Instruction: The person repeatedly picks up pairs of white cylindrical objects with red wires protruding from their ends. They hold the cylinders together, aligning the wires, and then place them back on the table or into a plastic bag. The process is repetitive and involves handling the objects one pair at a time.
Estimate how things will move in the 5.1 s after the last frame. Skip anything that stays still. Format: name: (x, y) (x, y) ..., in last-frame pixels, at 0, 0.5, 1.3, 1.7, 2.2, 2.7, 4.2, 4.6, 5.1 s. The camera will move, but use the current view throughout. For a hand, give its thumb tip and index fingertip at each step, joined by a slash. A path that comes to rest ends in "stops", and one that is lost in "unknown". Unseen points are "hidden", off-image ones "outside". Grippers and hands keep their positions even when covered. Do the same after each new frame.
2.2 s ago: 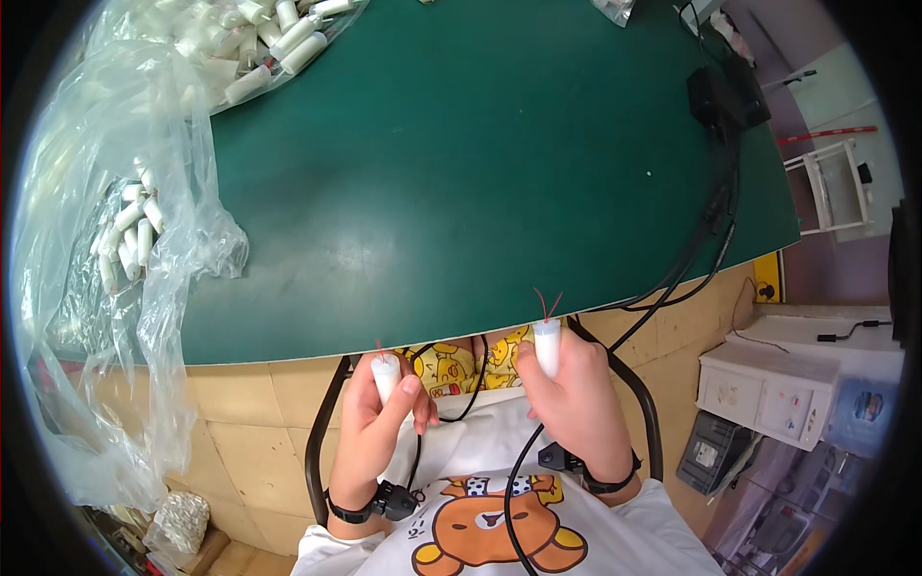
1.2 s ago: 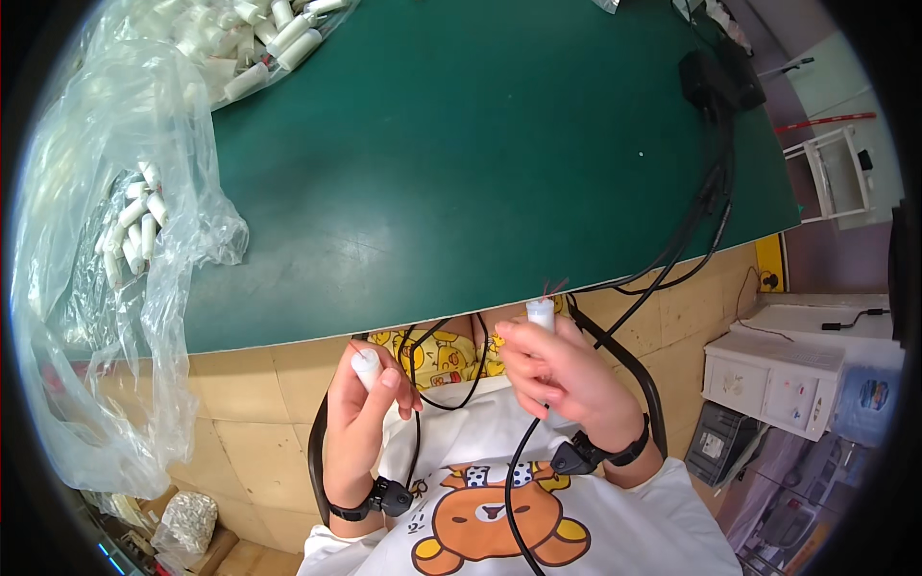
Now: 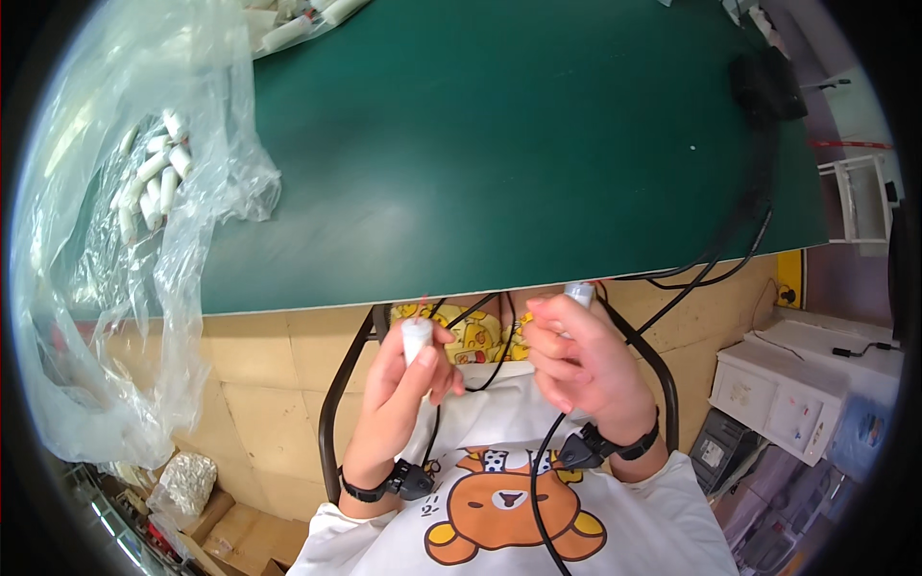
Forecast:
white cylinder with red wires: (418, 341) (405, 335) (394, 333) (394, 329) (419, 360) (348, 480) hidden hidden hidden
white cylinder with red wires: (578, 297) (582, 300) (583, 299) (583, 300) (544, 350) (520, 504) hidden hidden hidden
left hand: (428, 349)/(443, 340) (423, 344)/(437, 332) (411, 337)/(423, 326) (413, 324)/(425, 330) (450, 373)/(444, 355) (481, 537)/(394, 487) (171, 227)/(158, 207) (375, 227)/(361, 240) (379, 220)/(365, 231)
right hand: (540, 305)/(569, 333) (545, 303)/(569, 333) (542, 300)/(567, 331) (541, 301)/(565, 331) (511, 371)/(522, 343) (497, 548)/(478, 499) (531, 420)/(525, 376) outside outside

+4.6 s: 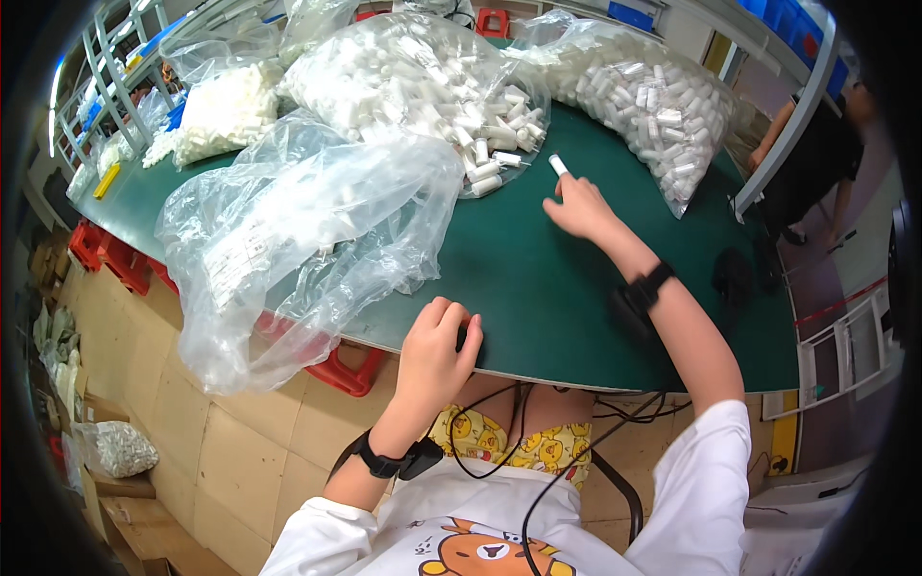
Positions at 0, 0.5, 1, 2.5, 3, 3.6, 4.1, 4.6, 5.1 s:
white cylinder with red wires: (559, 167) hidden hidden (579, 420) (587, 429) (588, 396) (603, 370) (599, 358) (600, 401)
white cylinder with red wires: (506, 158) (504, 160) (483, 172) (518, 434) (524, 444) (495, 403) (485, 390) (489, 387) (508, 414)
left hand: (473, 323)/(463, 327) (473, 322)/(464, 325) (469, 322)/(462, 323) (521, 455)/(551, 426) (517, 452)/(572, 431) (504, 412)/(506, 410) (496, 393)/(494, 400) (501, 386)/(499, 401) (505, 399)/(534, 416)
right hand: (551, 201)/(563, 193) (525, 168)/(527, 151) (499, 179)/(498, 168) (601, 436)/(597, 430) (611, 439)/(597, 441) (590, 408)/(583, 387) (599, 387)/(600, 369) (594, 377)/(594, 362) (595, 412)/(594, 393)

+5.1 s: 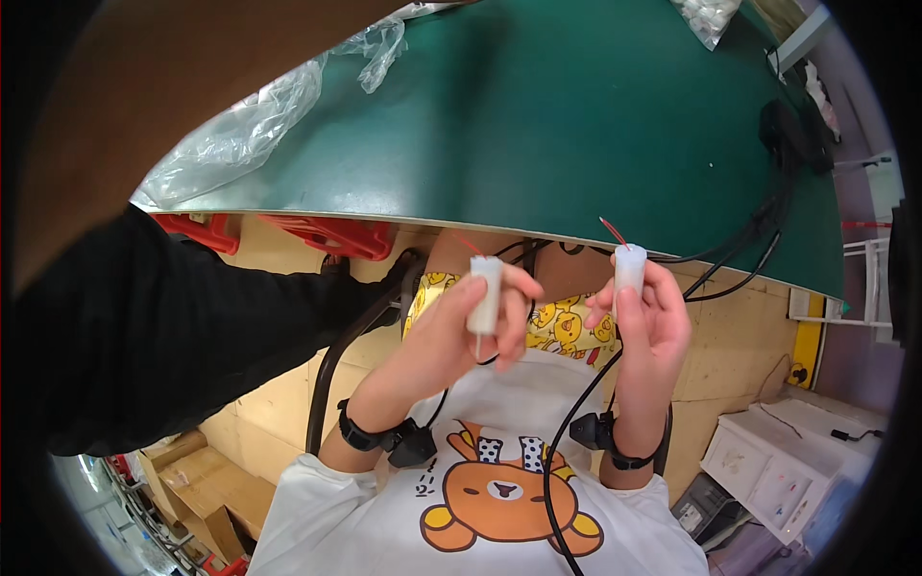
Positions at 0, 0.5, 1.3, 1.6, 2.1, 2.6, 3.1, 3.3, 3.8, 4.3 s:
white cylinder with red wires: (630, 276) (659, 369) (667, 331) (657, 303) (631, 303) (665, 376) (673, 392) (678, 386) (684, 382) (671, 390)
white cylinder with red wires: (484, 294) (551, 396) (466, 268) (474, 257) (511, 293) (541, 349) (555, 362) (548, 360) (547, 384) (549, 382)
left hand: (483, 269)/(532, 293) (535, 389)/(568, 422) (467, 263)/(487, 286) (481, 253)/(492, 280) (531, 305)/(535, 312) (565, 380)/(586, 340) (531, 387)/(571, 316) (519, 349)/(571, 315) (517, 361)/(601, 333) (502, 360)/(602, 336)
right hand: (621, 290)/(619, 259) (679, 390)/(631, 331) (690, 343)/(639, 299) (673, 310)/(634, 276) (621, 322)/(614, 279) (683, 408)/(627, 353) (702, 372)/(595, 382) (685, 353)/(639, 355) (712, 366)/(654, 369) (686, 363)/(642, 409)

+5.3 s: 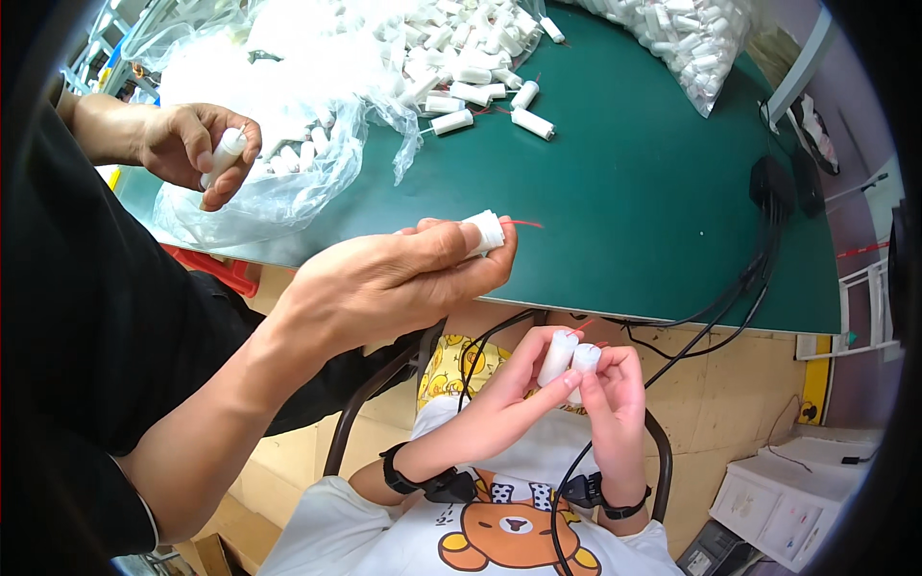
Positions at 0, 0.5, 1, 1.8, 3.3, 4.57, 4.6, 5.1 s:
white cylinder with red wires: (558, 359) (556, 356) (553, 356) (554, 355) (269, 168) hidden hidden hidden
white cylinder with red wires: (533, 124) (533, 124) (533, 124) (533, 124) (533, 124) (564, 115) (574, 116) (640, 394)
left hand: (573, 377)/(580, 335) (571, 375)/(576, 337) (571, 371)/(573, 337) (576, 369)/(576, 339) (257, 147)/(275, 137) (561, 359)/(577, 349) (561, 356)/(578, 346) (628, 339)/(662, 344)
right hand: (582, 377)/(595, 368) (587, 369)/(596, 372) (585, 372)/(593, 371) (593, 370)/(598, 370) (564, 383)/(565, 385) (563, 128)/(576, 122) (572, 129)/(584, 124) (646, 427)/(618, 377)

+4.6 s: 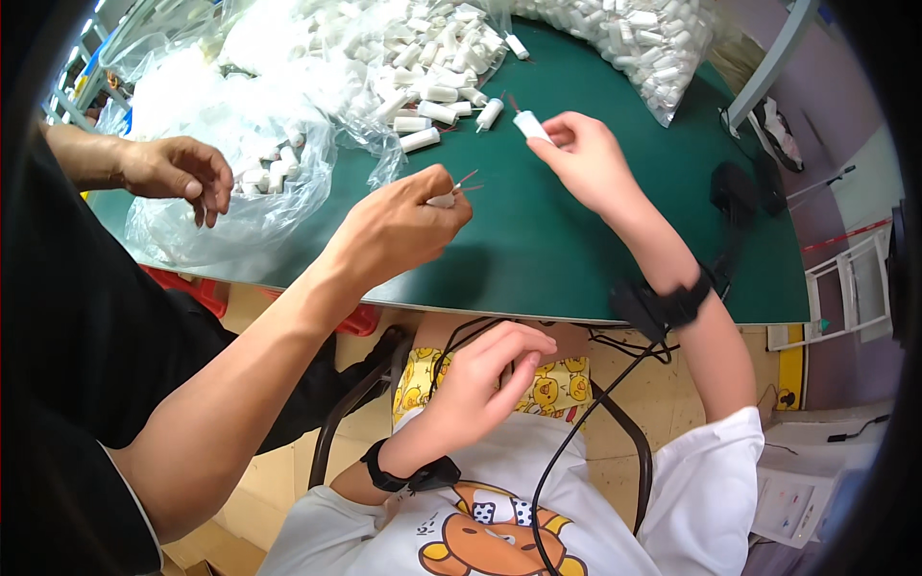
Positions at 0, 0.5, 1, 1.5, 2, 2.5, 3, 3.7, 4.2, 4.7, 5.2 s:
white cylinder with red wires: (534, 131) (621, 380) (623, 393) (623, 387) (609, 400) (592, 353) (592, 343) (607, 420) (598, 434) (587, 417) (534, 381)
left hand: (531, 361)/(547, 351) (594, 338)/(626, 342) (587, 378)/(630, 338) (622, 436)/(631, 326) (602, 440)/(621, 357) (574, 394)/(582, 362) (582, 383)/(588, 352) (594, 440)/(596, 418) (586, 462)/(595, 428) (585, 442)/(575, 414) (540, 389)/(533, 377)
right hand: (532, 144)/(544, 138) (619, 421)/(588, 376) (642, 411)/(569, 419) (648, 419)/(564, 397) (645, 409)/(552, 437) (577, 362)/(583, 349) (568, 348)/(580, 339) (543, 446)/(615, 404) (544, 496)/(606, 422) (537, 481)/(592, 404) (508, 435)/(548, 355)

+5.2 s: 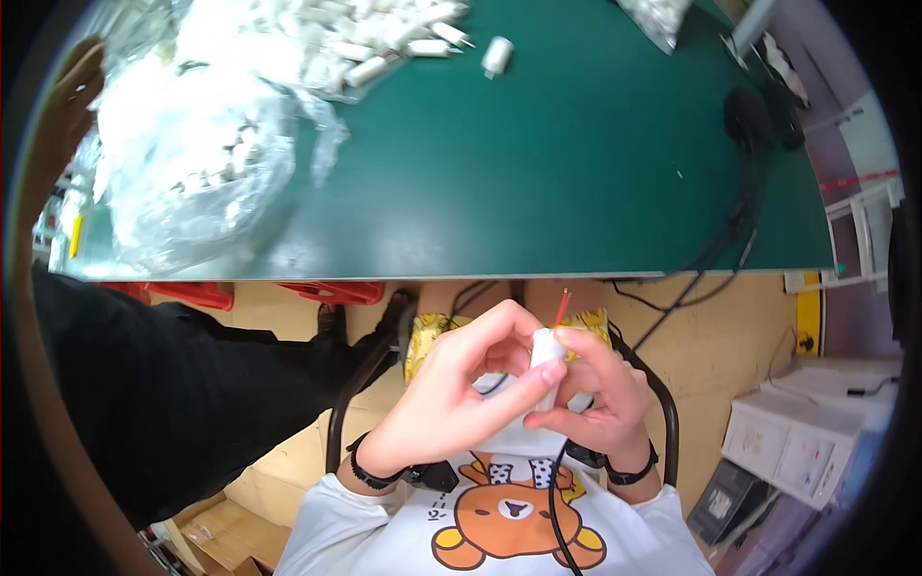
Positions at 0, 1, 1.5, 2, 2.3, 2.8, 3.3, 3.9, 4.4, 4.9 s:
white cylinder with red wires: (497, 56) (497, 56) (504, 60) (535, 90) (567, 126) (665, 273) (718, 319) (679, 384) (588, 323) (581, 306)
white cylinder with red wires: (449, 33) (449, 33) (449, 33) (456, 18) outside (511, 282) (562, 389) (533, 410) (459, 370) (485, 328)
left hand: (555, 368)/(547, 351) (255, 151)/(249, 137) (324, 219)/(313, 193) (406, 259)/(405, 239) (402, 241)/(401, 213) (500, 302)/(537, 234) (551, 463)/(593, 346) (571, 478)/(549, 379) (482, 395)/(471, 349) (505, 335)/(495, 310)
right hand: (521, 418)/(563, 327) (666, 236)/(635, 373) (520, 56)/(503, 44) (453, 31)/(450, 15) (472, 5)/outside (673, 294)/(606, 243) (760, 346)/(691, 280) (652, 435)/(653, 360) (565, 334)/(564, 344) (559, 305)/(577, 321)

